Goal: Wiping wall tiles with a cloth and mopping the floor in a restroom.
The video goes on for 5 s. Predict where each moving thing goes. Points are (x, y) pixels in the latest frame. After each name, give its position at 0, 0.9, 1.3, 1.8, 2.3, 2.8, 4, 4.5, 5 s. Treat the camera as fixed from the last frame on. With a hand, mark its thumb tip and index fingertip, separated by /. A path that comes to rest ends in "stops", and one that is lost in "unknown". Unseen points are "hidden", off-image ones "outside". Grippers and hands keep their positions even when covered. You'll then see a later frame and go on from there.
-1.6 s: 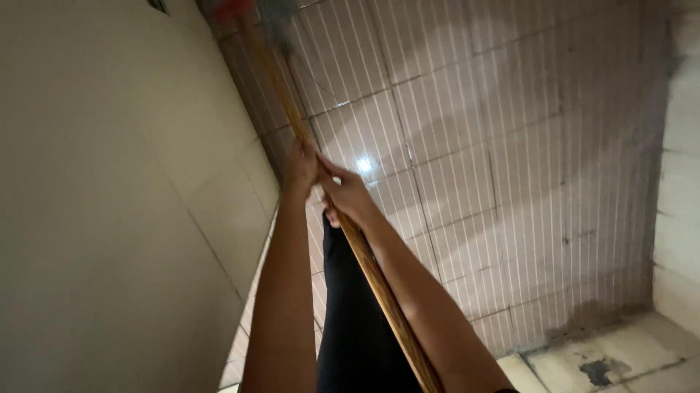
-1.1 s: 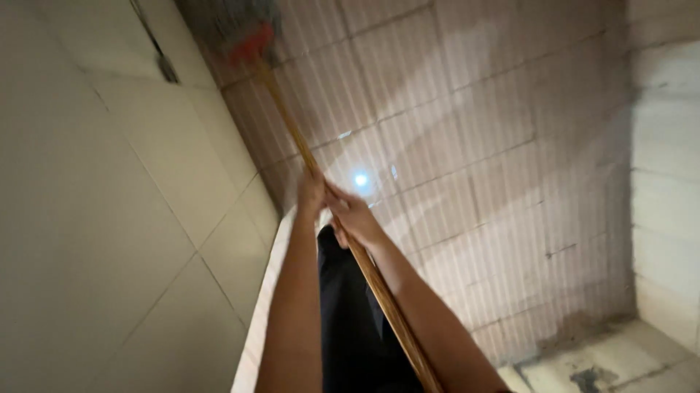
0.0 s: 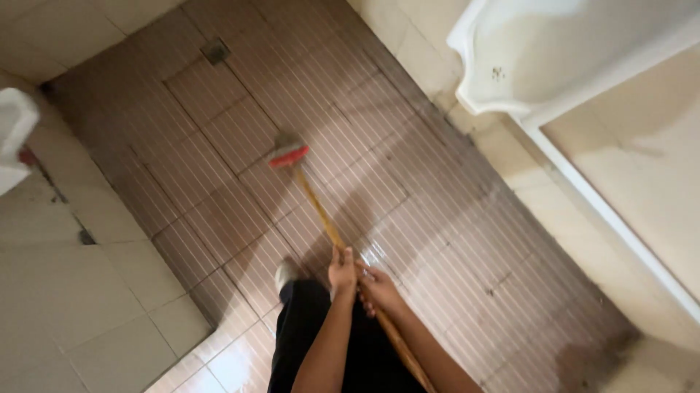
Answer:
string mop with wooden handle and red clamp: (327, 224) (326, 142) (314, 111) (357, 215) (376, 254) (343, 169) (366, 288) outside (454, 370)
left hand: (348, 249)/(336, 245) (343, 168)/(338, 167) (326, 135)/(323, 134) (367, 241)/(358, 239) (390, 291)/(388, 285) (362, 201)/(359, 198) (399, 268)/(387, 274) outside (471, 312)/(468, 316)
right hand: (358, 270)/(353, 262) (338, 156)/(341, 160) (324, 126)/(324, 128) (374, 248)/(368, 244) (391, 297)/(388, 297) (352, 189)/(352, 197) (428, 280)/(416, 282) outside (503, 372)/(495, 369)

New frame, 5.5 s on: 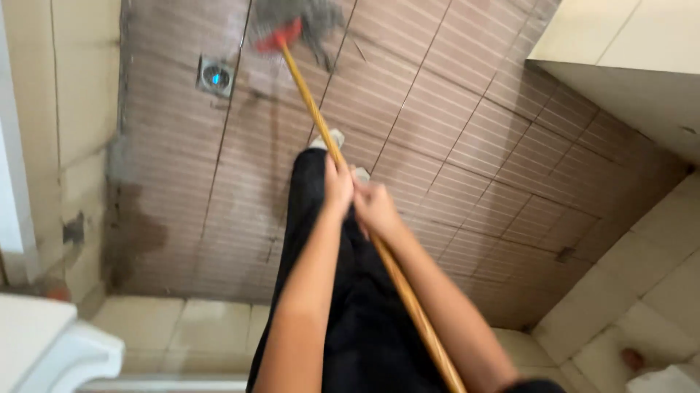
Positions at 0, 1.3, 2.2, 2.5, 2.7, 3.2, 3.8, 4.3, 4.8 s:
string mop with wooden handle and red clamp: (323, 129) (466, 160) outside outside outside (469, 33) outside outside outside
left hand: (345, 160)/(337, 151) (461, 160)/(459, 173) outside outside outside (485, 72)/(490, 88) outside outside (524, 51)/(506, 61)
right hand: (354, 191)/(346, 195) (491, 302)/(490, 268) outside outside outside (543, 84)/(528, 81) outside outside (556, 61)/(541, 57)

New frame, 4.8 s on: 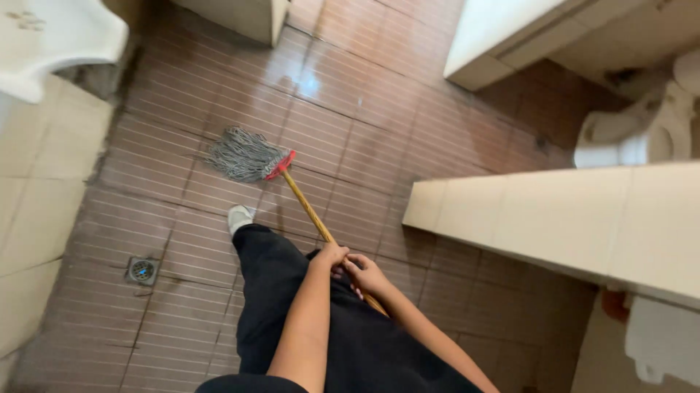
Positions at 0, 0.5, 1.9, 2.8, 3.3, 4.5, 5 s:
string mop with wooden handle and red clamp: (315, 218) (348, 217) (300, 107) (385, 149) (342, 164) (326, 55) outside
left hand: (348, 248)/(342, 253) (370, 246)/(361, 252) (318, 133)/(318, 143) (494, 356)/(527, 325) (346, 114)/(368, 94) outside outside
right hand: (346, 263)/(344, 258) (372, 256)/(368, 254) (340, 149)/(328, 150) (375, 197)/(381, 183) (346, 198)/(347, 188) (329, 75)/(333, 78) outside

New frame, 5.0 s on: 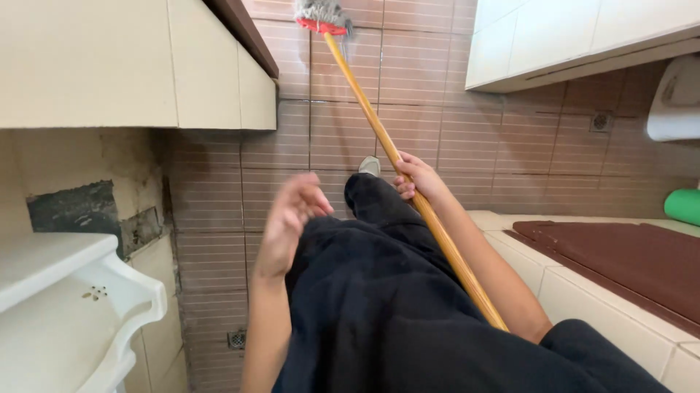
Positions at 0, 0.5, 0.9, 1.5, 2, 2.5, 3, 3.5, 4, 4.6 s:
string mop with wooden handle and red clamp: (378, 128) (333, 187) (316, 200) (306, 218) (324, 143) (355, 16) (387, 75) outside outside (412, 30)
left hand: (294, 221)/(321, 191) outside (262, 228)/(273, 217) (322, 244)/(325, 255) (336, 167)/(338, 182) (362, 51)/(365, 61) (399, 115)/(398, 126) outside outside (424, 76)/(417, 96)
right hand: (398, 163)/(391, 153) (345, 221)/(345, 210) (325, 235)/(329, 225) (312, 259)/(312, 252) (333, 176)/(334, 168) (370, 40)/(368, 34) (411, 110)/(406, 103) outside outside (434, 55)/(428, 58)

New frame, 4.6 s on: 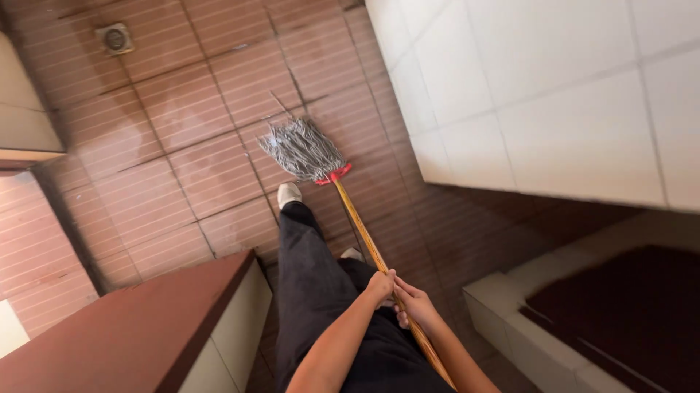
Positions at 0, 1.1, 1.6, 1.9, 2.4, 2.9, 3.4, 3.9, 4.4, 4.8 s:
string mop with wooden handle and red clamp: (366, 240) (333, 51) (356, 121) (371, 135) (401, 163) (480, 109) (439, 213) (439, 206) (416, 109) (385, 23)
left hand: (393, 267)/(395, 282) (351, 82)/(353, 98) (375, 145)/(375, 162) unknown
right hand: (396, 285)/(391, 275) (347, 76)/(345, 75) (378, 154)/(369, 152) unknown

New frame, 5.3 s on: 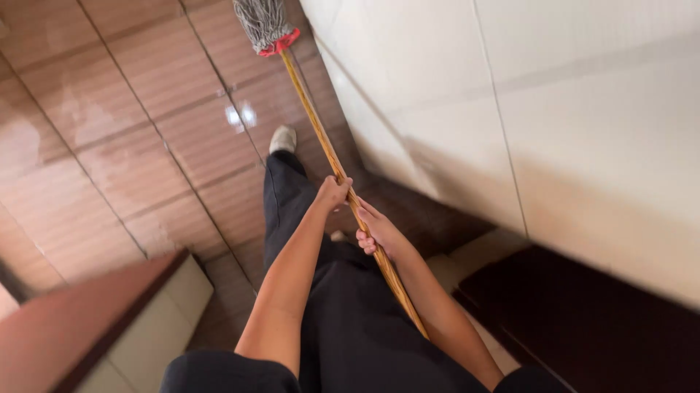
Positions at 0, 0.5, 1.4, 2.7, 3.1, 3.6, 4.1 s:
string mop with wooden handle and red clamp: (326, 146) (362, 247) (330, 185) (371, 250) (331, 165) (272, 86) outside
left hand: (349, 175)/(341, 183) (387, 280)/(382, 286) (334, 203)/(341, 206) (381, 264)/(383, 266) (348, 186)/(353, 195) (304, 117)/(317, 128) outside
right hand: (358, 208)/(352, 195) (403, 320)/(397, 302) (361, 250)/(355, 235) (394, 305)/(388, 290) (351, 213)/(346, 202) (299, 115)/(297, 122) outside

